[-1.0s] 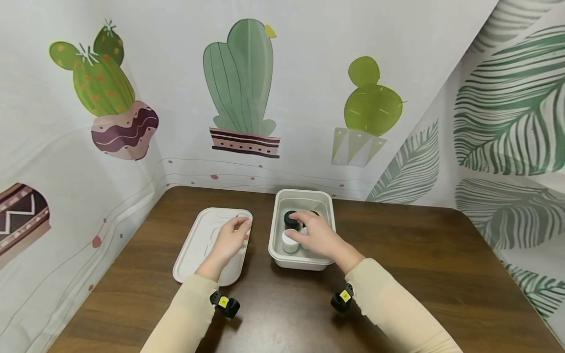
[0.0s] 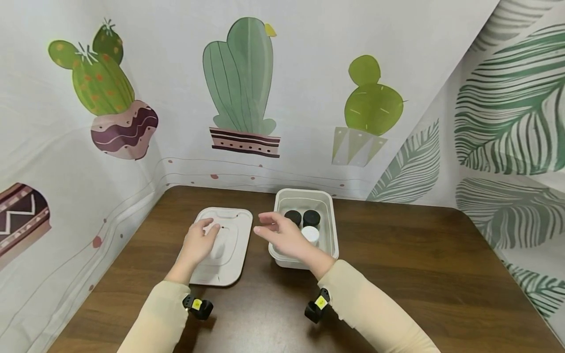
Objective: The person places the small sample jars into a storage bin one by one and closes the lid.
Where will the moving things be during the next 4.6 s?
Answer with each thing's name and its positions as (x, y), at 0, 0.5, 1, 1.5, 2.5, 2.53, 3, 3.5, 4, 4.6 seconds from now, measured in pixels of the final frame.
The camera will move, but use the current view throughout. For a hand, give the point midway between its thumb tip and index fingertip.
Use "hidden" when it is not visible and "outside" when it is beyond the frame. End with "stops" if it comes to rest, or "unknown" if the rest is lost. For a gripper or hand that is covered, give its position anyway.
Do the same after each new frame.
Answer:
white plastic bin lid: (215, 245) (215, 245) (215, 245) (215, 245) (211, 240) (211, 240) (212, 231) (214, 222) (226, 221) (230, 226)
left hand: (215, 222) (198, 227) (192, 232) (188, 234) (178, 238) (178, 237) (176, 226) (176, 214) (192, 215) (216, 217)
right hand: (258, 223) (243, 230) (238, 243) (238, 250) (236, 248) (236, 248) (237, 244) (239, 238) (225, 240) (218, 232)

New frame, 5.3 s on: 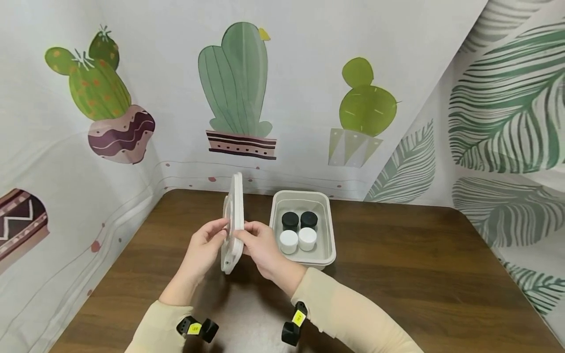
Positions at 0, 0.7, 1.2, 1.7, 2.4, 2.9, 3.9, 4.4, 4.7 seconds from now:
white plastic bin lid: (233, 223) (236, 218) (240, 219) (247, 222) (258, 225) (267, 225) (285, 224) (294, 222) (298, 223)
left hand: (226, 226) (217, 232) (214, 230) (217, 229) (224, 226) (232, 224) (246, 213) (256, 212) (261, 211)
right hand: (234, 232) (249, 222) (262, 216) (277, 212) (293, 213) (304, 212) (324, 210) (332, 209) (336, 210)

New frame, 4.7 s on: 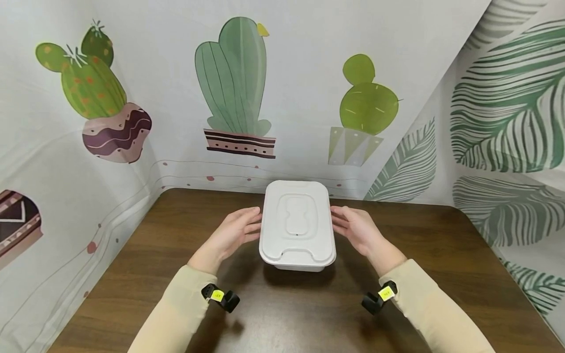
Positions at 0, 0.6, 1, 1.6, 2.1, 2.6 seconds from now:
left hand: (260, 211) (269, 210) stops

